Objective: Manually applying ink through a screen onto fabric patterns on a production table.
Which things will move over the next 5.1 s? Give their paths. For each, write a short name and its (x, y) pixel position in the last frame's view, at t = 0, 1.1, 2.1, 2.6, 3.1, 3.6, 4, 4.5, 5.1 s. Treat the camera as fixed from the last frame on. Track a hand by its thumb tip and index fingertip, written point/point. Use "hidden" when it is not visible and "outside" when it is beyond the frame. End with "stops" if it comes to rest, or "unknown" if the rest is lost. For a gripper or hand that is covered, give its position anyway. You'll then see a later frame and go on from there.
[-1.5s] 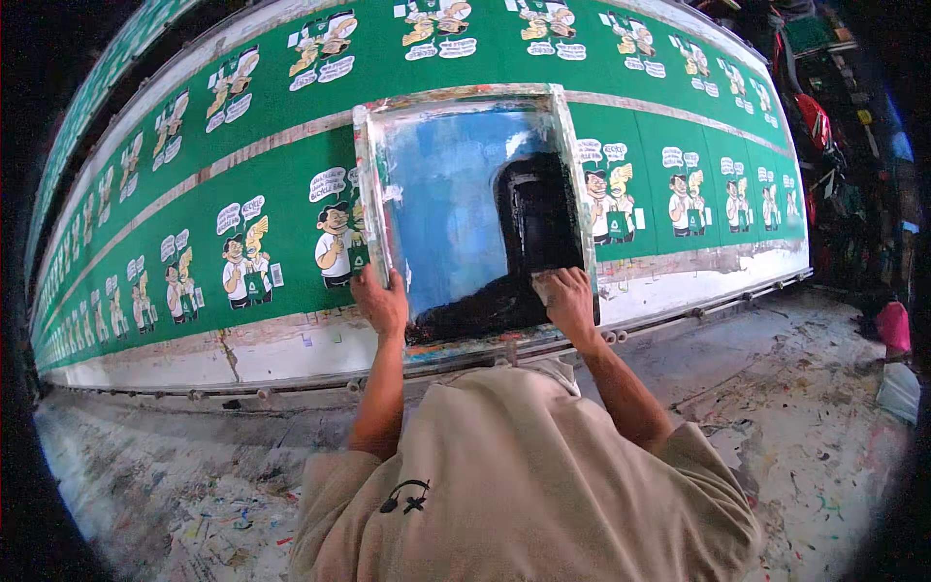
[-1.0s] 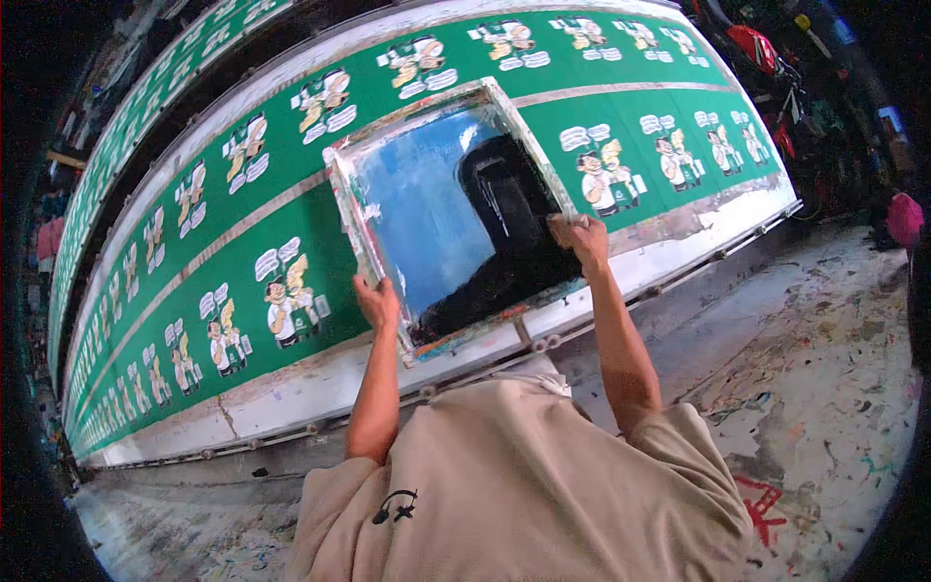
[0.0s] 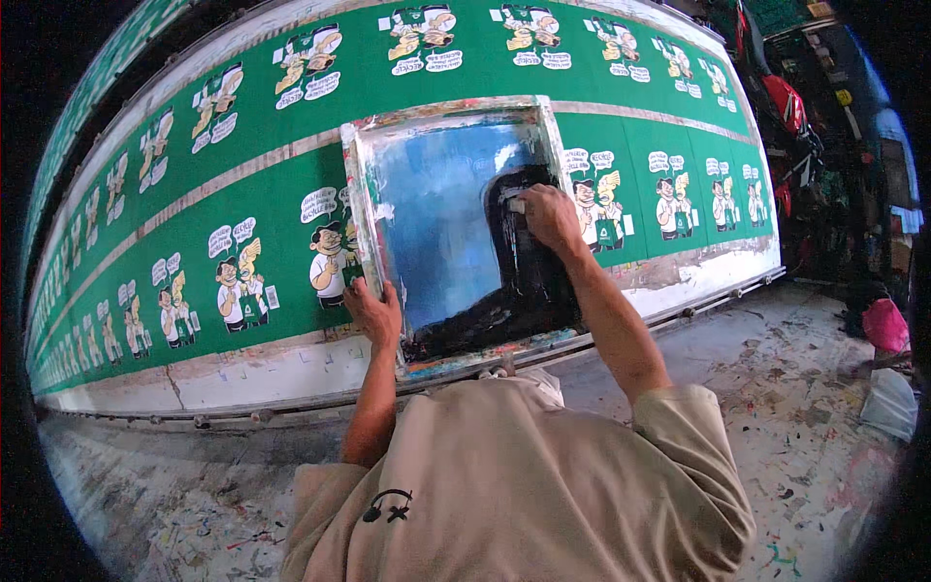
screen printing frame with blue mesh: (465, 230) (578, 207) (573, 213) (658, 191) (661, 206) (656, 205) (663, 207) (708, 199) (698, 200)
small hand squeegee: (524, 204) (643, 262) (634, 273) (711, 228) (703, 258) (693, 208) (708, 248) (739, 235) (734, 235)
left hand: (386, 282)/(363, 280) (497, 250)/(479, 244) (500, 256)/(485, 255) (600, 217)/(585, 211) (606, 236)/(596, 233) (609, 240)/(596, 236) (608, 235)/(598, 233) (672, 221)/(663, 217) (670, 232)/(662, 227)
right hand: (530, 215)/(525, 209) (655, 263)/(655, 252) (640, 276)/(637, 264) (715, 226)/(707, 222) (705, 258)/(704, 246) (694, 212)/(690, 208) (709, 249)/(705, 245) (743, 233)/(739, 232) (739, 237)/(736, 234)

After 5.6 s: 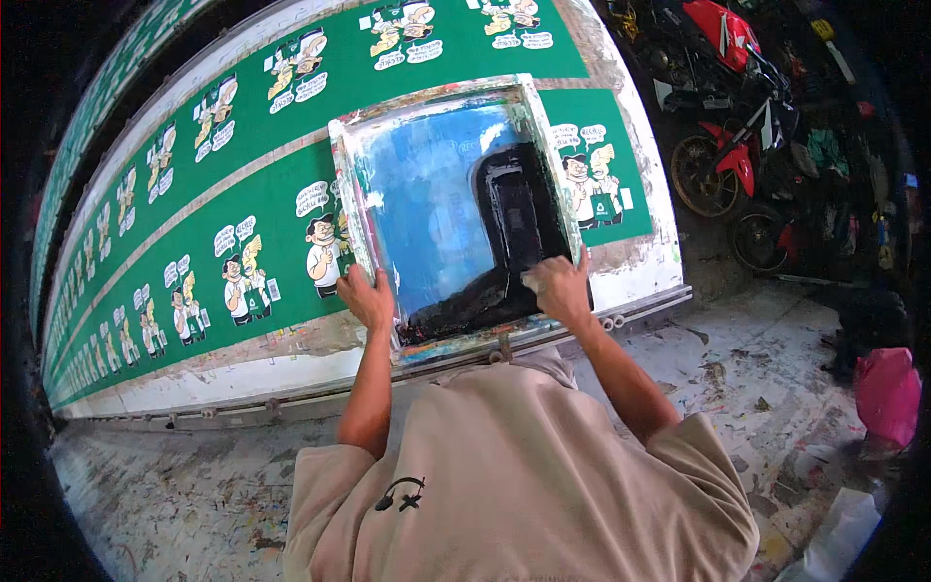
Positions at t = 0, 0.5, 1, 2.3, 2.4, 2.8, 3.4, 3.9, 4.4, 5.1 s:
screen printing frame with blue mesh: (457, 212) (566, 181) (575, 191) (578, 192) (580, 187) (681, 162) (686, 141) (647, 42) outside outside
small hand squeegee: (535, 278) (651, 215) (653, 250) (655, 239) (656, 238) (733, 209) (739, 180) (711, 78) outside outside
left hand: (378, 271)/(358, 270) (473, 221)/(453, 215) (488, 240)/(470, 234) (496, 241)/(480, 236) (505, 234)/(492, 229) (642, 200)/(630, 194) (672, 185)/(654, 181) (631, 75)/(615, 73) (578, 10)/(560, 9) outside/(529, 3)
right hand: (542, 281)/(537, 272) (651, 210)/(654, 212) (652, 245)/(656, 244) (655, 241)/(652, 237) (661, 234)/(658, 234) (736, 206)/(730, 204) (745, 173)/(736, 177) (718, 71)/(709, 74) outside outside

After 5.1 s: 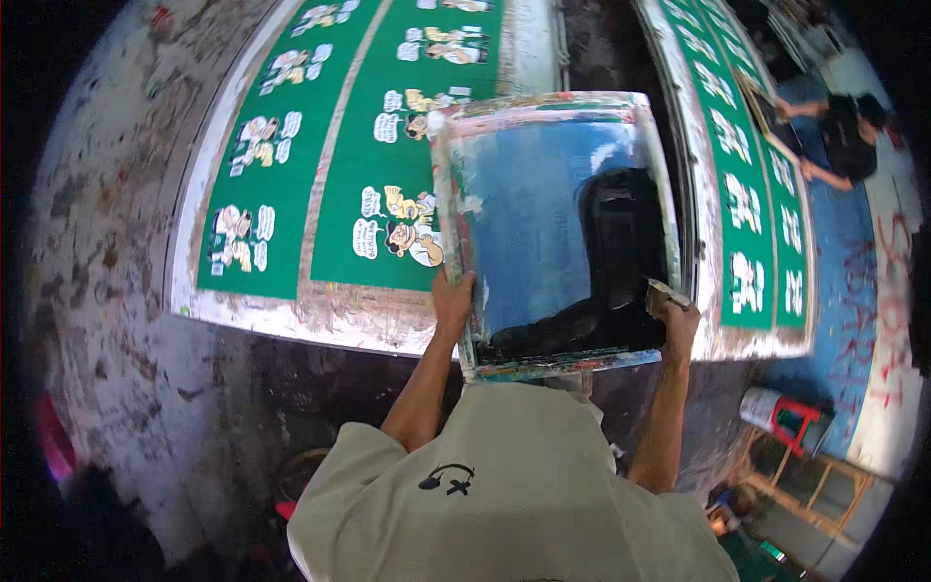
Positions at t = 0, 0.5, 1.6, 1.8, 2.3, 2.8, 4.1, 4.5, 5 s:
screen printing frame with blue mesh: (560, 233) (408, 226) (424, 235) (421, 234) (422, 233) (428, 215) (439, 222) (434, 162) (438, 104)
small hand squeegee: (662, 298) (492, 148) (495, 190) (507, 195) (491, 193) (491, 127) (520, 171) (496, 82) (512, 52)
left hand: (467, 276)/(459, 264) (417, 312)/(410, 321) (448, 328)/(427, 346) (449, 327)/(428, 346) (449, 326)/(428, 346) (454, 315)/(434, 334) (470, 317)/(456, 336) (457, 258)/(441, 277) (471, 189)/(457, 206)
right hand: (665, 304)/(660, 289) (502, 148)/(496, 144) (504, 188)/(496, 181) (508, 186)/(495, 188) (493, 186)/(481, 190) (495, 128)/(487, 127) (516, 166)/(508, 168) (498, 82)/(490, 81) (516, 49)/(498, 42)

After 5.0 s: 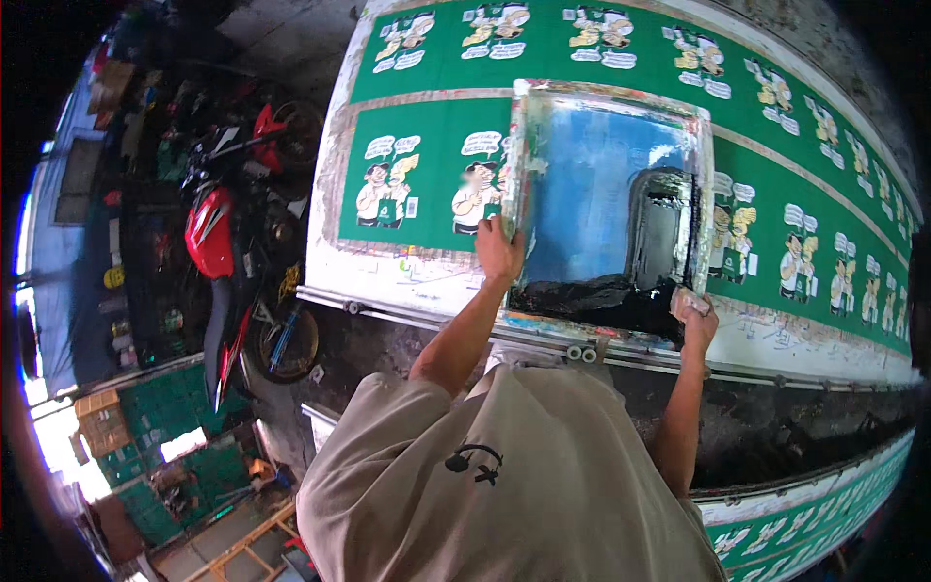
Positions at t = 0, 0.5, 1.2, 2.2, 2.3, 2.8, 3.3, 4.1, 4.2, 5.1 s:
screen printing frame with blue mesh: (611, 211) (607, 215) (664, 215) (713, 241) (716, 239) (720, 239) (789, 253) (786, 261) (790, 261) (832, 262)
small hand squeegee: (687, 304) (664, 213) (735, 282) (748, 275) (754, 241) (766, 310) (822, 318) (815, 287) (819, 263) (856, 315)
left hand: (516, 236)/(499, 221) (518, 240)/(500, 225) (576, 229)/(563, 212) (634, 259)/(620, 243) (636, 258)/(620, 240) (645, 256)/(634, 238) (733, 273)/(721, 253) (733, 284)/(724, 268) (734, 284)/(725, 268) (790, 278)/(781, 257)
right hand: (687, 308)/(701, 292) (670, 221)/(665, 217) (739, 285)/(742, 281) (754, 276)/(751, 273) (755, 250)/(751, 248) (763, 310)/(764, 306) (823, 321)/(823, 310) (820, 295)/(818, 285) (822, 275)/(819, 266) (856, 318)/(854, 311)

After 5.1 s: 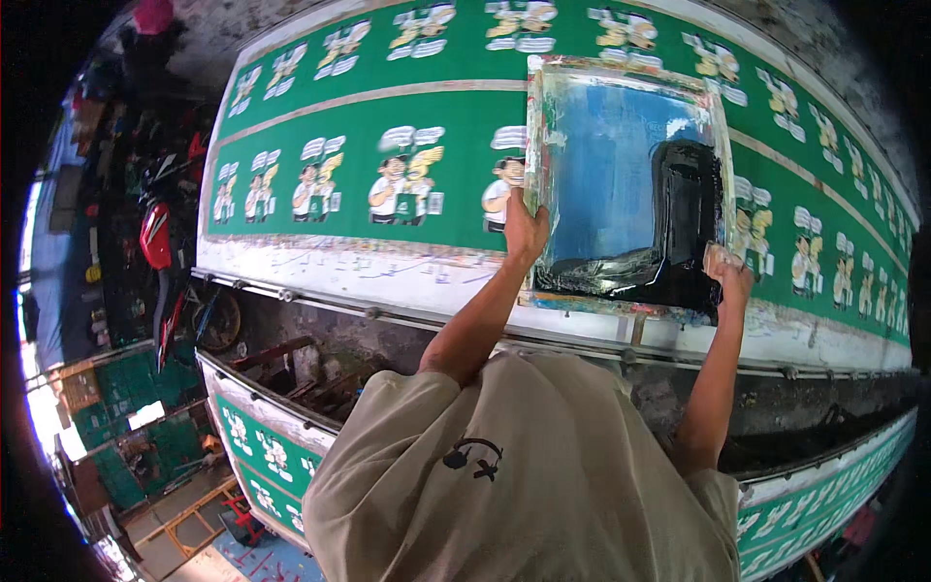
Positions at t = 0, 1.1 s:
screen printing frame with blue mesh: (634, 183) (641, 216)
small hand squeegee: (720, 262) (699, 217)
left hand: (540, 211)/(519, 187) (554, 243)/(535, 220)
right hand: (717, 267)/(719, 258) (701, 228)/(699, 221)

